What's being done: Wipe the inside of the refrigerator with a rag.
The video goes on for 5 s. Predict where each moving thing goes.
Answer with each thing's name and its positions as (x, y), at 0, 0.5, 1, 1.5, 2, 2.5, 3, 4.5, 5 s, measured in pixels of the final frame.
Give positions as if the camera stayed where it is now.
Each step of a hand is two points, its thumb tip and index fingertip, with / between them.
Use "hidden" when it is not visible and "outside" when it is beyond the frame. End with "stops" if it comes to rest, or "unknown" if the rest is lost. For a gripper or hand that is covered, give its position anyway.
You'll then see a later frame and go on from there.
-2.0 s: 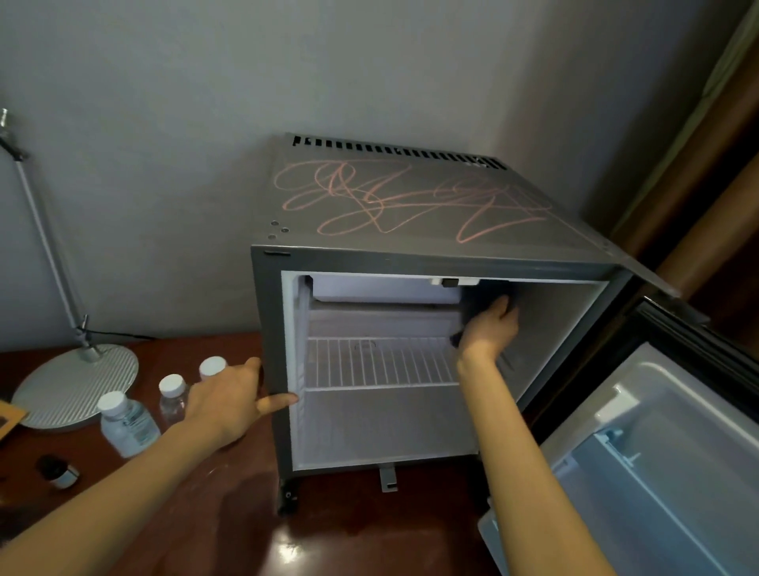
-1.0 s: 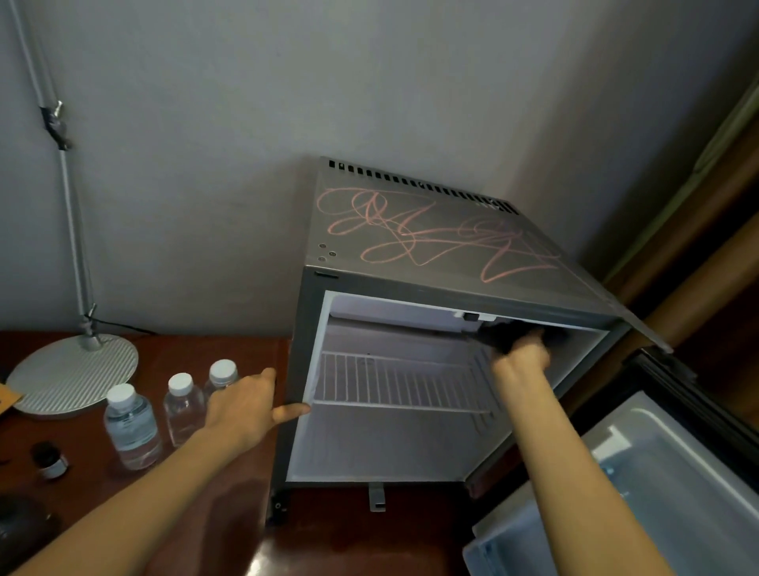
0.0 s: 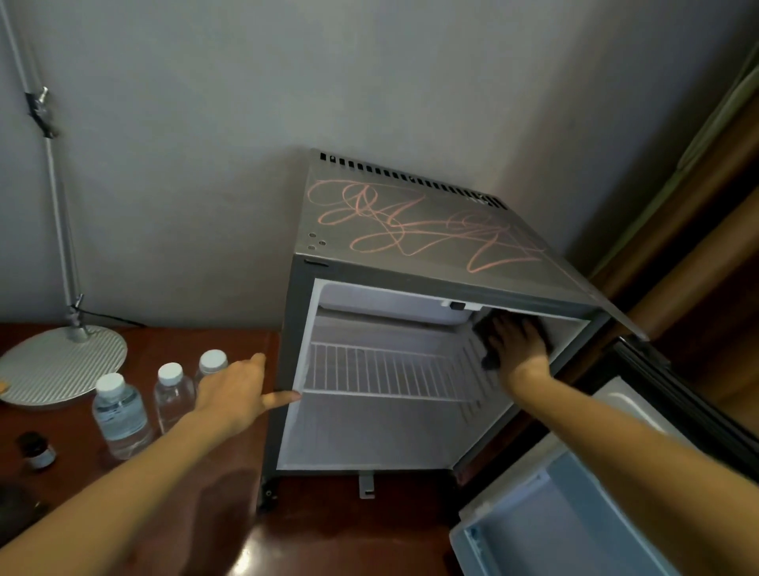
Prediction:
dark purple rag: (503, 334) (494, 375) (451, 428) (322, 379) (316, 442) (307, 375) (307, 390) (325, 435) (385, 416)
left hand: (299, 392)/(265, 373) (298, 395)/(255, 385) (291, 419)/(268, 394) (284, 415)/(274, 380) (284, 416)/(263, 384) (285, 416)/(268, 374) (285, 418)/(274, 376) (287, 424)/(274, 387) (287, 419)/(271, 393)
right hand: (492, 354)/(486, 320) (483, 414)/(484, 372) (426, 457)/(452, 417) (301, 396)/(303, 380) (295, 468)/(291, 439) (308, 362)/(282, 370) (310, 383)/(297, 384) (306, 463)/(302, 436) unknown

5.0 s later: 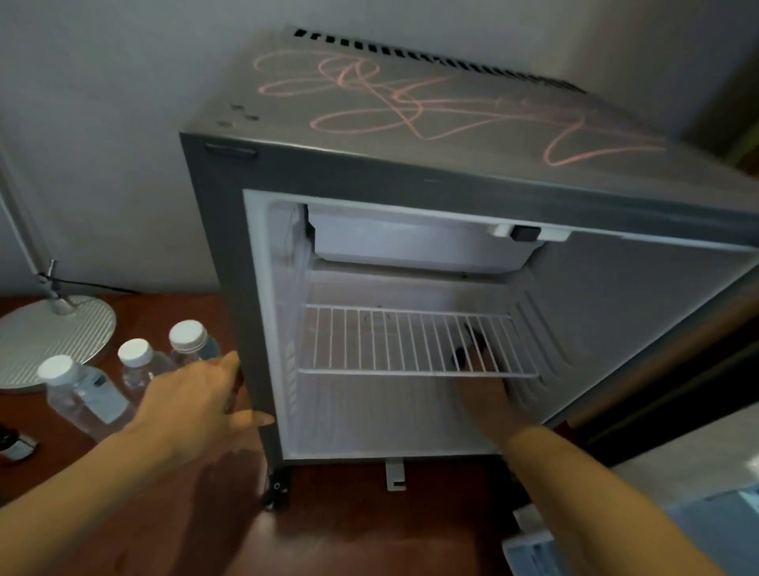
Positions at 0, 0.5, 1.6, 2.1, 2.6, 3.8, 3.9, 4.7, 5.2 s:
dark purple rag: (415, 391) (482, 369) outside outside outside outside outside outside outside
left hand: (279, 409)/(257, 373) (278, 408)/(237, 384) outside (697, 531)/outside outside (733, 551)/outside (737, 553)/outside outside (732, 559)/outside

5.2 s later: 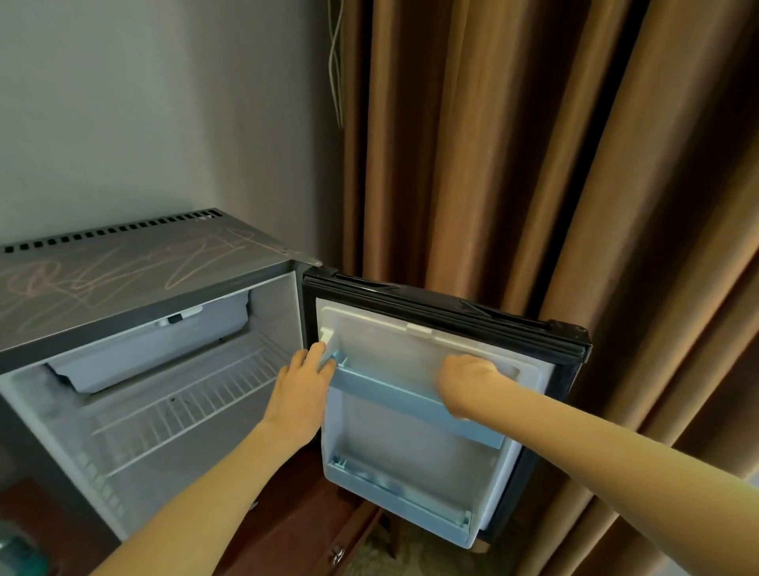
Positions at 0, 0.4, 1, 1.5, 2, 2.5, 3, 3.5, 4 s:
dark purple rag: (462, 393) (483, 394) (354, 461) (346, 456) (411, 490) (475, 489) (573, 496) (538, 391) (502, 527)
left hand: (313, 388)/(333, 348) (297, 417)/(319, 377) (296, 407)/(320, 368) (298, 400)/(321, 368) (290, 408)/(320, 367) (292, 404)/(321, 366) (306, 390)/(323, 364) (316, 378)/(328, 358) (317, 376)/(332, 354)
right hand: (462, 385)/(456, 379) (519, 430)/(492, 391) (391, 455)/(365, 441) (358, 471)/(350, 463) (435, 505)/(429, 493) (459, 499)/(457, 493) (604, 494)/(588, 480) (523, 426)/(530, 392) (488, 539)/(493, 519)

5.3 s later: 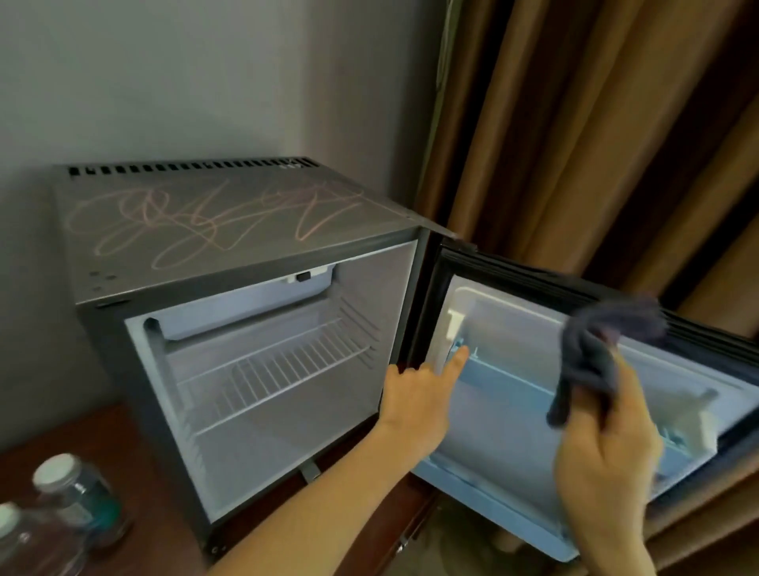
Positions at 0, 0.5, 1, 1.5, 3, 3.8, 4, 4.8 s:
dark purple rag: (599, 350) (431, 326) (394, 433) (392, 366) (687, 318) (687, 320) (661, 309) (511, 266)
left hand: (431, 391)/(465, 333) (364, 421)/(370, 416) (360, 404)/(365, 399) (363, 370)/(365, 369) (479, 409)/(496, 379) (466, 407)/(490, 378) (481, 393)/(496, 373) (463, 408)/(492, 377)
right hand: (582, 384)/(577, 333) (413, 367)/(414, 361) (397, 475)/(397, 463) (395, 391)/(396, 390) (731, 352)/(704, 347) (741, 321)/(720, 320) (720, 311)/(696, 311) (551, 264)/(537, 256)

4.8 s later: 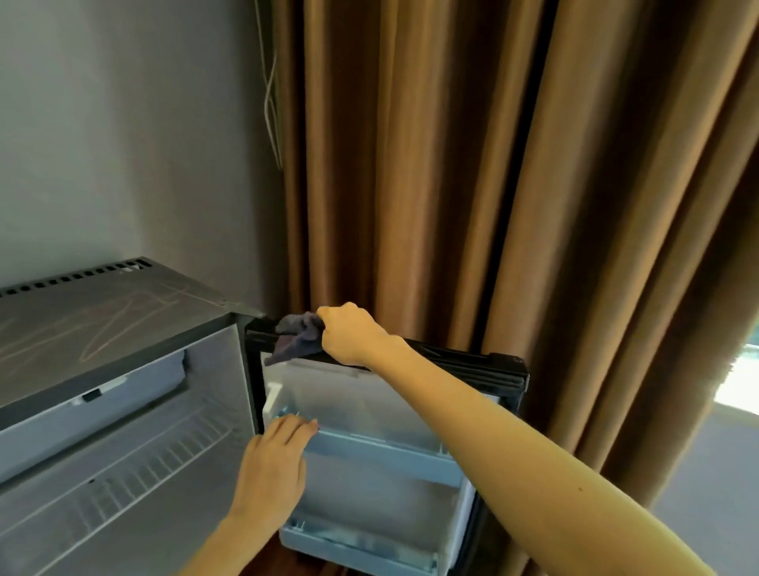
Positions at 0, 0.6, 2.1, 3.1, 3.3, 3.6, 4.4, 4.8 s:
dark purple rag: (298, 336) (471, 361) (479, 537) (484, 534) outside outside (483, 556) outside
mini fridge door: (374, 454) (374, 454) (369, 497) (376, 481) (377, 479) (373, 480) (381, 469) (380, 465)
left hand: (295, 473)/(316, 434) (300, 459)/(312, 442) (327, 488)/(341, 484) (356, 452)/(354, 453) (355, 451)/(355, 454) (355, 451)/(353, 455) (368, 441)/(364, 444) (365, 444)/(361, 447)
right hand: (326, 328)/(323, 321) (522, 369)/(505, 366) (498, 575)/(479, 543) (502, 552)/(489, 540) outside outside outside/(483, 558) outside

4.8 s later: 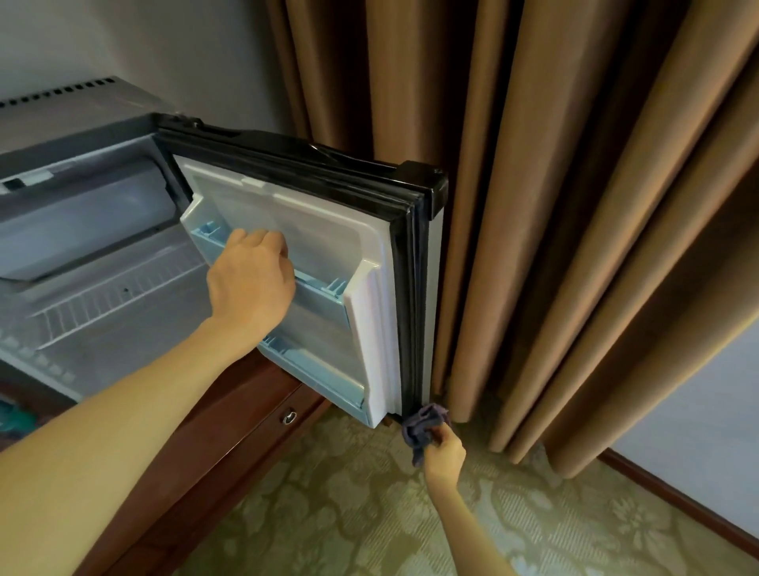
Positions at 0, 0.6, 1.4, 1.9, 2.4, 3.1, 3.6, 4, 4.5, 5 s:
dark purple rag: (423, 430) (443, 258) (425, 415) (435, 272) (303, 309) outside outside outside (105, 130) outside
mini fridge door: (311, 283) (311, 282) (304, 285) (302, 291) (228, 338) (30, 413) (18, 346) (30, 305) (41, 287) (43, 285)
left hand: (274, 251)/(276, 256) (280, 251)/(282, 258) (265, 254)/(272, 260) (259, 260)/(264, 268) (140, 233)/(165, 257) outside outside outside outside outside
right hand: (433, 446)/(422, 429) (440, 284)/(437, 255) (423, 433)/(422, 410) (437, 299)/(427, 266) (317, 350)/(296, 317) outside outside outside (142, 142)/(130, 142) (5, 183)/outside

